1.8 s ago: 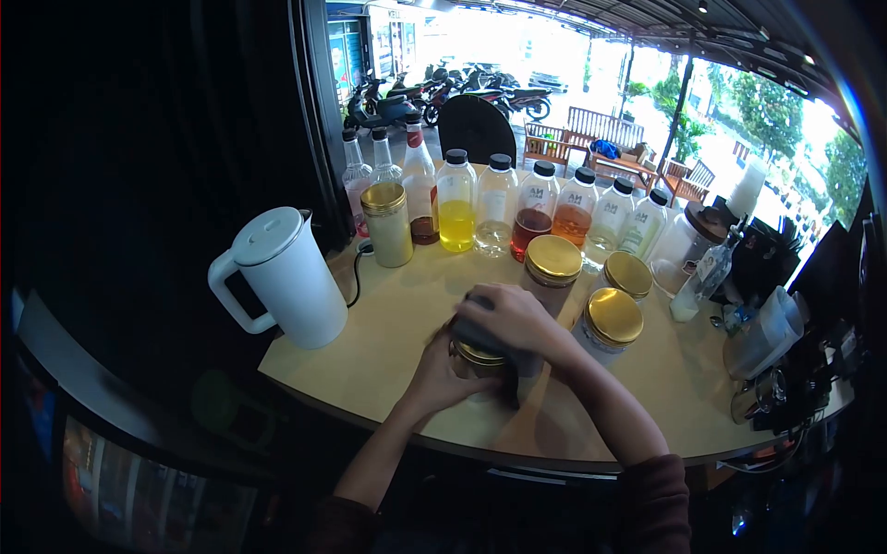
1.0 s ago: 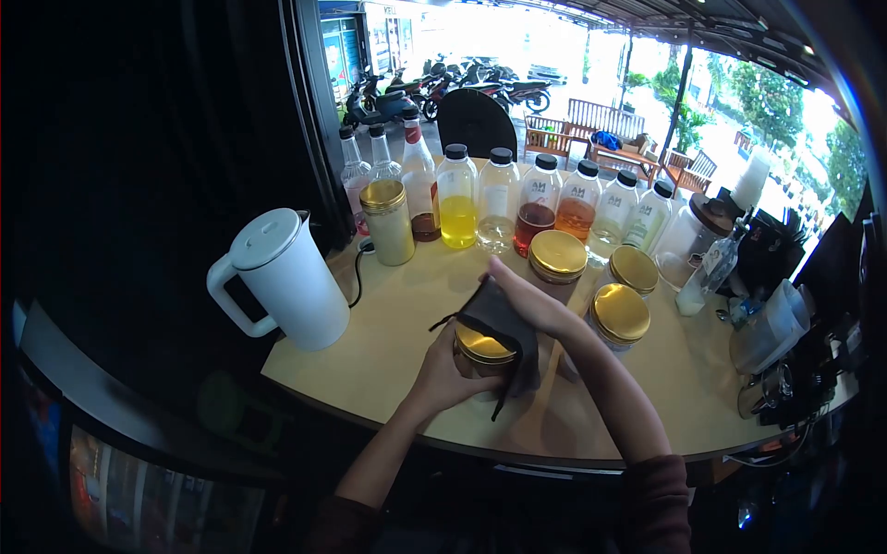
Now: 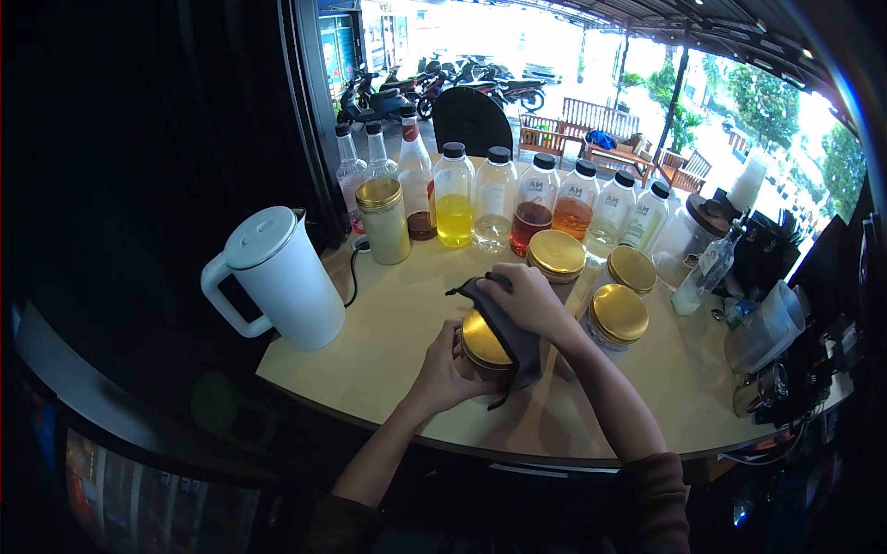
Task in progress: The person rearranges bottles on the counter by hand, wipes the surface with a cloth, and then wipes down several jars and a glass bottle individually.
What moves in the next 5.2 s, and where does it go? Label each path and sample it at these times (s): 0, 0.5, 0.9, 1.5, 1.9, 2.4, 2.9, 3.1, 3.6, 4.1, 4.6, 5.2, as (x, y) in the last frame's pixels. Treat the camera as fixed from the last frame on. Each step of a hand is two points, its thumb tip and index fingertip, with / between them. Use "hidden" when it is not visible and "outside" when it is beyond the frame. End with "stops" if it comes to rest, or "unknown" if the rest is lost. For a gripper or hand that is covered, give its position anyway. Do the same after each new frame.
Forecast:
dark gray cloth: (510, 332) (500, 360) (503, 402) (499, 402) (529, 355) (516, 396) (512, 394) (522, 374) (482, 382) (500, 328) (581, 373) (631, 355)
gold-lidded jar of brown powder: (485, 353) (475, 363) (499, 358) (505, 333) (494, 375) (476, 323) (485, 344) (480, 337) (443, 317) (478, 354) (496, 319) (548, 329)
left hand: (504, 382)/(475, 322) (501, 378)/(474, 322) (509, 381)/(464, 325) (515, 353)/(462, 289) (497, 390)/(465, 313) (422, 336)/(411, 275) (465, 336)/(471, 295) (484, 356)/(452, 284) (473, 346)/(406, 288) (503, 372)/(459, 307) (516, 326)/(463, 276) (557, 355)/(517, 293)
right hand: (479, 281)/(494, 280) (455, 313)/(478, 298) (525, 338)/(506, 332) (527, 330)/(545, 292) (510, 290)/(483, 267) (528, 324)/(498, 314) (513, 302)/(547, 241) (511, 303)/(514, 268) (493, 334)/(471, 339) (486, 322)/(491, 272) (622, 331)/(616, 310) (677, 282)/(639, 286)

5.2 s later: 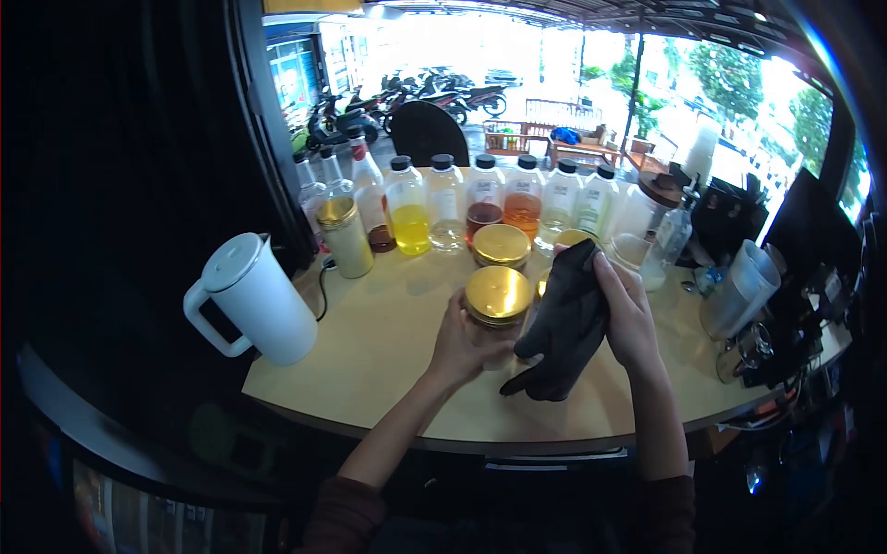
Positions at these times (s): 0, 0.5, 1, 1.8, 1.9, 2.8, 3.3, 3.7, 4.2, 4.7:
dark gray cloth: (564, 325) (434, 288) (433, 297) (358, 344) (352, 336) (378, 340) (411, 343) (393, 338) (370, 344) (381, 325)
gold-lidded jar of pale green powder: (345, 237) (342, 235) (344, 246) hidden hidden (377, 326) (384, 338) (381, 353) hidden hidden
left hand: (509, 340)/(465, 286) (347, 243)/(310, 236) (366, 245)/(331, 217) (403, 346)/(374, 299) (406, 356)/(371, 310) (403, 356)/(373, 314) (409, 360)/(372, 309) (409, 363)/(383, 312) (411, 360)/(374, 307) (409, 360)/(375, 307)
right hand: (599, 248)/(564, 259) (479, 233)/(450, 230) (473, 250)/(449, 233) (351, 366)/(334, 316) (339, 346)/(340, 298) (386, 374)/(360, 349) (377, 299)/(386, 295) (353, 313)/(382, 291) (363, 331)/(354, 305) (358, 355)/(345, 320)

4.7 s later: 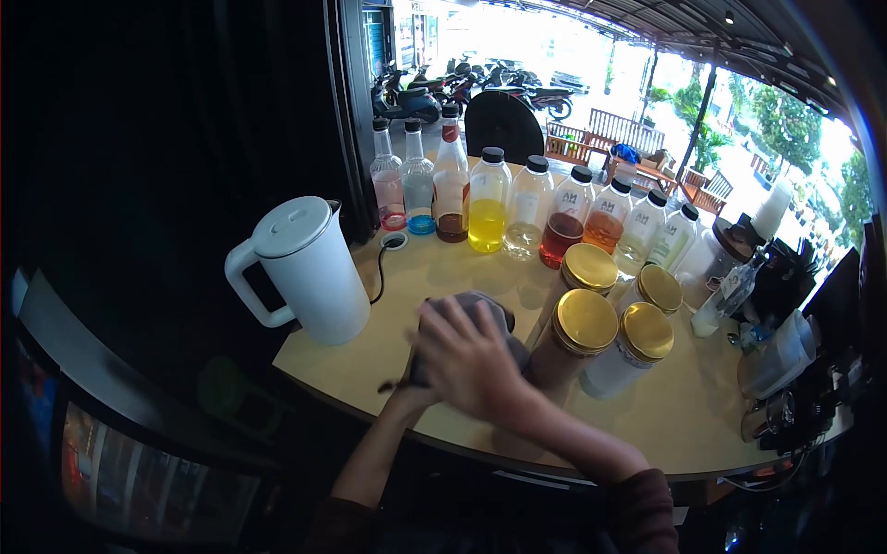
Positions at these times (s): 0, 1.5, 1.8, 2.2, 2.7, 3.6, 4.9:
dark gray cloth: (464, 332) (487, 395) (482, 387) (490, 377) (486, 395) (629, 435) (522, 481)
gold-lidded jar of pale green powder: hidden (451, 320) (448, 353) (432, 339) (454, 338) (511, 378) (611, 393)
left hand: (483, 373)/(452, 307) (417, 327)/(407, 287) (453, 355)/(435, 315) (423, 369)/(398, 315) (474, 368)/(426, 307) (546, 407)/(505, 342) (439, 429)/(443, 431)
right hand: (431, 360)/(424, 319) (517, 331)/(489, 318) (491, 332)/(493, 288) (487, 337)/(470, 326) (504, 335)/(481, 324) (686, 386)/(656, 386) (607, 458)/(601, 443)

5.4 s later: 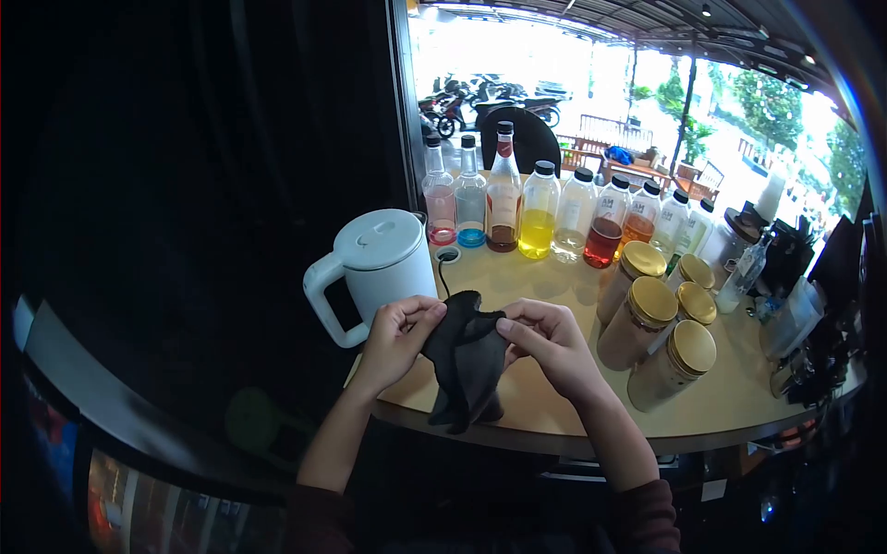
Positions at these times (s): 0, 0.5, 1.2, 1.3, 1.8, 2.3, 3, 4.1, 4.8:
dark gray cloth: (466, 360) (473, 364) (477, 370) (475, 371) (498, 300) (536, 358) (503, 358) (705, 385) (702, 384)
gold-lidded jar of pale green powder: (672, 364) (672, 364) (672, 364) (672, 364) (672, 364) (672, 364) (672, 364) (682, 361) (537, 284)
left hand: (443, 303)/(452, 311) (482, 342)/(490, 312) (481, 390)/(482, 363) (474, 376)/(471, 353) (490, 363)/(486, 347) (433, 376)/(430, 360) (447, 381)/(447, 361) (689, 394)/(667, 335) (526, 340)/(488, 303)
right hand: (498, 319)/(488, 326) (501, 329)/(496, 298) (487, 369)/(488, 337) (465, 354)/(472, 325) (504, 275)/(520, 258) (534, 340)/(564, 322) (504, 347)/(522, 322) (726, 379)/(743, 358) (525, 321)/(549, 276)

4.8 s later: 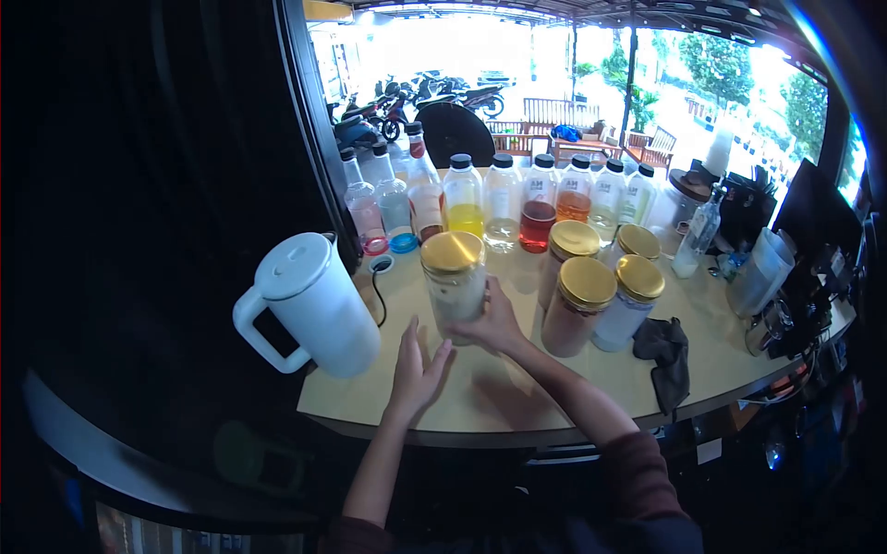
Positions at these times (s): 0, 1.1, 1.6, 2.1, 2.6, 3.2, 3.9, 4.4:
gold-lidded jar of brown powder: (577, 306) (581, 298) (538, 283) (400, 267) stops
gold-lidded jar of pale green powder: (456, 285) (399, 220) stops
gold-lidded jar of brown powder: (567, 253) (567, 253) (567, 253) (567, 253) (567, 253) (567, 253) (478, 265) (447, 237)
left hand: (451, 344)/(411, 311) (529, 327)/(510, 284) (562, 311)/(523, 267) (417, 311)/(379, 288) (416, 309)/(380, 288) (561, 286)/(531, 245) (493, 284)/(444, 243) (416, 284)/(390, 244)
right hand: (449, 324)/(472, 273) (482, 282)/(495, 235) (542, 336)/(579, 287) (398, 306)/(426, 263) (394, 305)/(423, 264) (564, 322)/(568, 307) (486, 301)/(505, 258) (450, 260)/(472, 224)

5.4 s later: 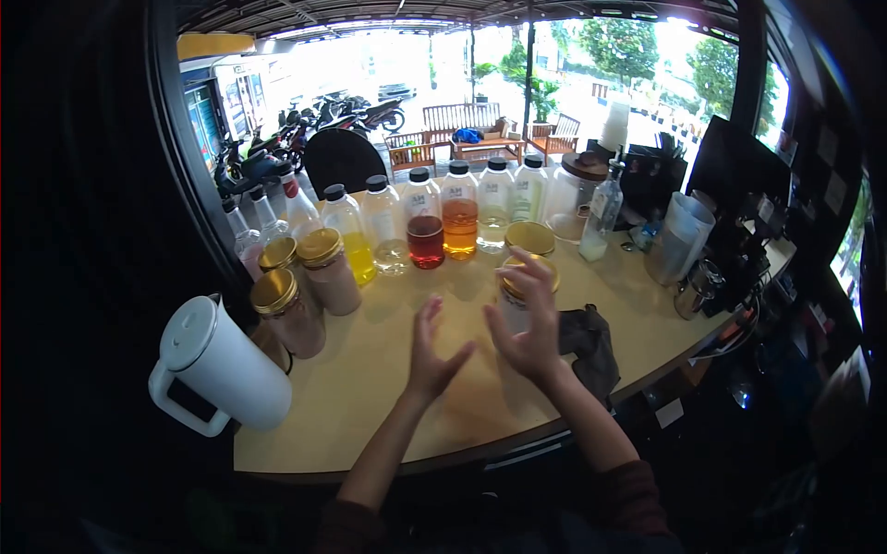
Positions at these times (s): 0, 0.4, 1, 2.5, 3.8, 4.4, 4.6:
dark gray cloth: (590, 346) (590, 346) (590, 346) (590, 346) (590, 346) (570, 334) (595, 341)
gold-lidded jar of white powder: (527, 295) (524, 298) (373, 297) (331, 304) stops
gold-lidded jar of cream-white powder: (528, 245) (528, 245) (528, 245) (514, 260) (371, 263) (381, 268) (381, 268)
left hand: (471, 338)/(430, 293) (540, 330)/(500, 279) (392, 335)/(328, 291) (441, 365)/(424, 347) (438, 374)/(428, 344) (555, 345)/(547, 311) (599, 324)/(591, 293)
right hand: (486, 306)/(500, 267) (538, 340)/(574, 289) (374, 343)/(394, 285) (497, 273)/(529, 244) (366, 288)/(391, 241) (580, 344)/(589, 336) (640, 333)/(641, 324)

